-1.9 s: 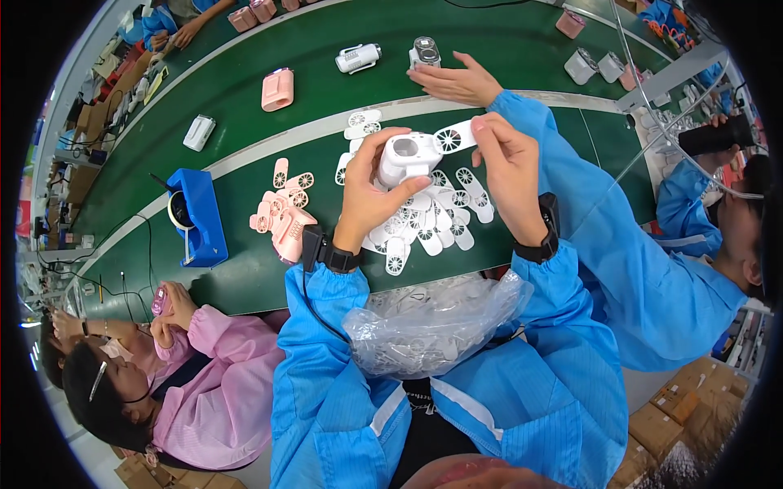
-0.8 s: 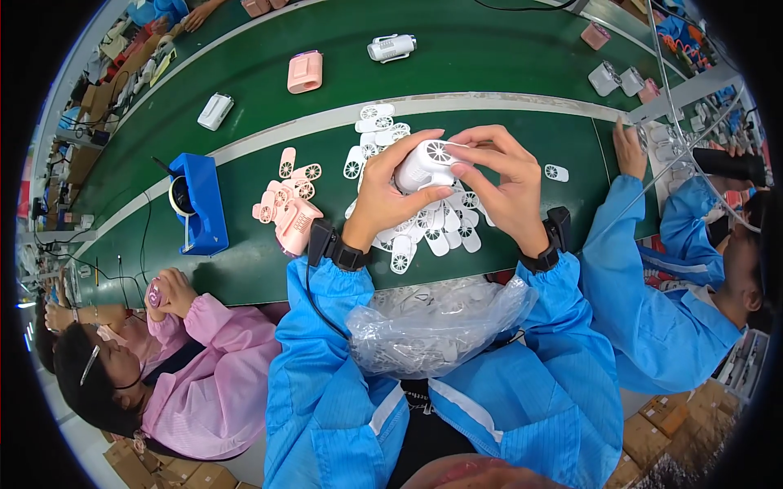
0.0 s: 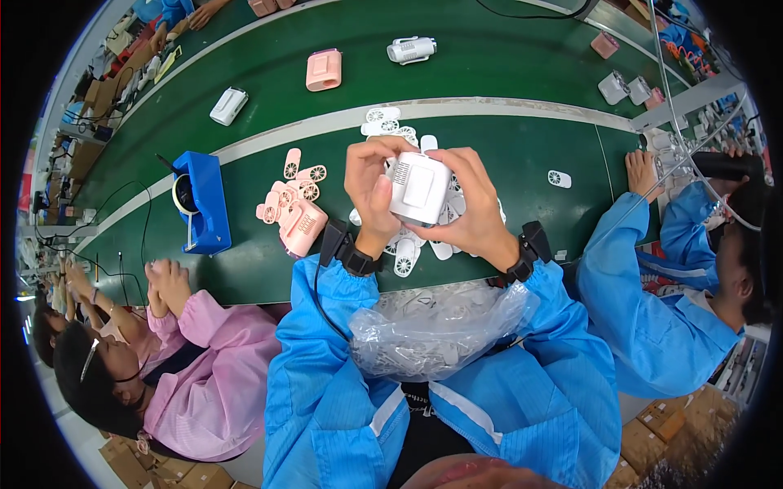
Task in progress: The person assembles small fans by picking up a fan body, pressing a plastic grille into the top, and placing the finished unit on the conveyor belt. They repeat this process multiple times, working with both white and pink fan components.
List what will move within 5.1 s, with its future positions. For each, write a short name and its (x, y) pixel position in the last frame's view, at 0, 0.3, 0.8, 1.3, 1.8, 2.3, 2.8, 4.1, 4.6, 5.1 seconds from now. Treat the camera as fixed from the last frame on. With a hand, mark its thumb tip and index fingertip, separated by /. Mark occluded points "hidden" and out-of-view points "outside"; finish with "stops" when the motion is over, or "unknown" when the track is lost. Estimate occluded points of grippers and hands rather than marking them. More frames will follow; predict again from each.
white fan body: (420, 188) (420, 186) (410, 176) (489, 65) (498, 63) (514, 61) hidden hidden hidden hidden
white fan body: (411, 50) (411, 50) (411, 50) (411, 50) (427, 46) (373, 173) (378, 141) (430, 170) (437, 174) (438, 174)
left hand: (392, 178)/(391, 145) (384, 173)/(384, 147) (374, 150)/(381, 140) (397, 133)/(393, 118) (418, 138)/(404, 119) (436, 162)/(405, 129) (351, 129)/(384, 118) (454, 193)/(432, 138) (457, 198)/(441, 142) (460, 199)/(448, 143)
right hand: (415, 220)/(431, 153) (413, 219)/(431, 153) (407, 208)/(426, 146) (471, 65)/(498, 60) (431, 57)/(459, 33) (416, 145)/(401, 135) (403, 142)/(402, 126) (459, 154)/(454, 143) (469, 169)/(458, 148) (469, 173)/(458, 152)

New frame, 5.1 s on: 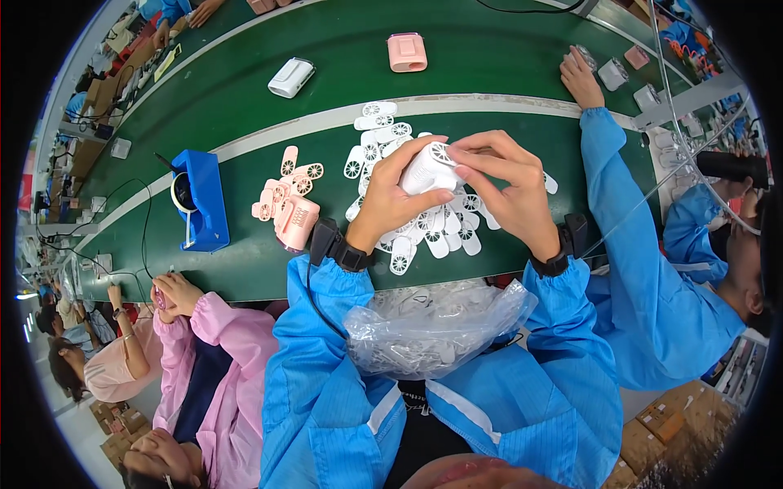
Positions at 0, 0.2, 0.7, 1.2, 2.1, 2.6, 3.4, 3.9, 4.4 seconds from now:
white fan body: (428, 171) (428, 173) (421, 181) (405, 182) (389, 162) (396, 49) (419, 47) stops
white fan body: (291, 77) (291, 77) (291, 77) (291, 77) (291, 77) (291, 77) (305, 140) (321, 139) (369, 144)
white plastic grille: hidden hidden hidden hidden hidden hidden hidden (402, 134) (445, 110)
left hand: (454, 196)/(441, 140) (453, 198)/(436, 138) (400, 163)/(390, 127) (375, 173)/(366, 139) (351, 130)/(360, 115) (380, 134)/(371, 122) (384, 123)/(336, 111) (351, 124)/(336, 113) (421, 148)/(379, 112)
right hand: (462, 169)/(451, 148) (464, 176)/(453, 154) (416, 211)/(433, 144) (402, 218)/(419, 149) (397, 175)/(384, 134) (381, 61)/(407, 38) (367, 108)/(372, 107) (396, 134)/(396, 122) (440, 114)/(433, 103)

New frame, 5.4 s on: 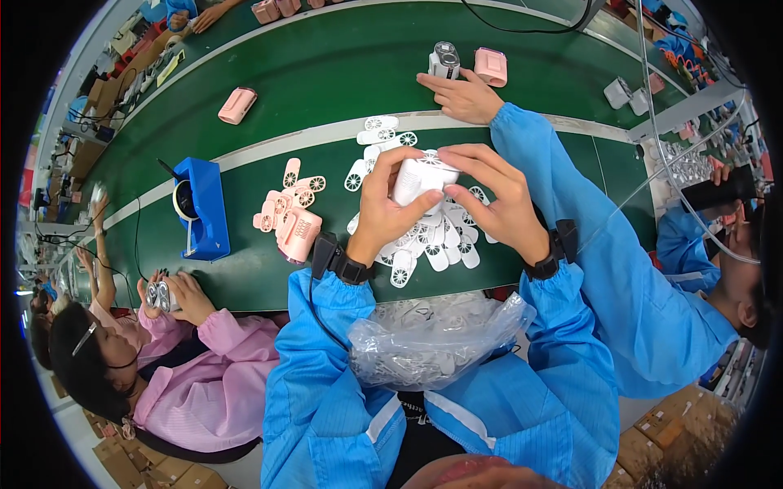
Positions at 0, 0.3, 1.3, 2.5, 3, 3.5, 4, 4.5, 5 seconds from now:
white fan body: (423, 182) (424, 180) (412, 194) (399, 188) (421, 64) (432, 65) (432, 65) (432, 65) hidden
pink fan body: (491, 67) (491, 67) (491, 67) (491, 67) (491, 67) (524, 60) (334, 218) (245, 323) (277, 323)
left hand: (442, 199)/(415, 146) (446, 199)/(420, 143) (389, 190)/(390, 155) (382, 168)/(379, 150) (373, 147)/(361, 123) (376, 260)/(373, 256) (351, 239)/(320, 220) (282, 273)/(281, 249) (336, 275)/(311, 242)
right hand: (451, 187)/(442, 164) (458, 183)/(451, 160) (414, 229)/(427, 160) (406, 227)/(416, 146) (407, 88)/(425, 58) (507, 59)/(530, 51) (404, 157)/(394, 131) (300, 172)/(288, 167) (308, 169)/(304, 160)

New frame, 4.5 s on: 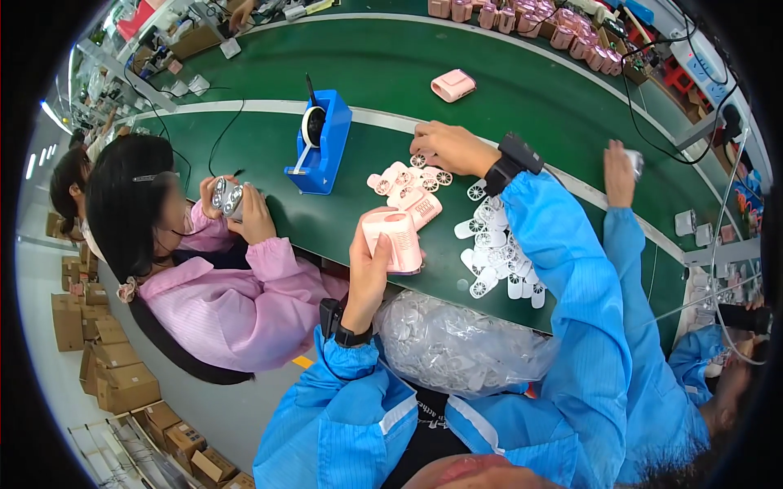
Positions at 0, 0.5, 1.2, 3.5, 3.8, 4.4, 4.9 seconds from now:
pink fan body: (394, 241) (431, 254) (513, 229) (503, 247) (500, 250) (510, 250) (504, 262)
pink plastic grille: (418, 159) (446, 153) (497, 205) (518, 254) (514, 250) hidden hidden
left hand: (390, 231)/(395, 212) (438, 256)/(427, 219) (468, 199)/(496, 216) (494, 286)/(502, 232) (492, 286)/(501, 232) (501, 254)/(493, 215) (467, 263)/(472, 221)
right hand: (425, 161)/(417, 151) (449, 161)/(447, 152) (509, 229)/(505, 207) (521, 260)/(521, 238) (522, 266)/(521, 240) (483, 296)/(516, 237) (473, 304)/(504, 245)

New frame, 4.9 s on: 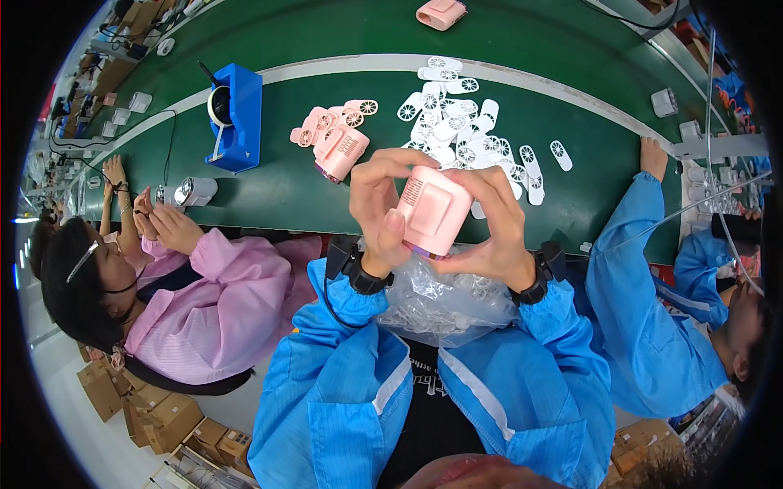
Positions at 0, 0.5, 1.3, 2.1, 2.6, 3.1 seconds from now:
pink fan body: (432, 211) (438, 183) (539, 36) (544, 39) hidden hidden
pink fan body: (440, 13) (440, 13) (440, 13) (351, 176) (342, 195) (400, 205)
pink plastic grille: hidden hidden hidden hidden (349, 110) (424, 194)
left hand: (397, 213)/(398, 157) (401, 164)/(397, 127) (450, 170)/(451, 156) (385, 185)/(341, 148) (373, 203)/(341, 174) (422, 231)/(405, 163)
right hand: (432, 246)/(447, 173) (433, 220)/(457, 149) (518, 35)/(548, 25) (353, 152)/(346, 139) (363, 117)/(379, 110) (407, 172)/(399, 159)

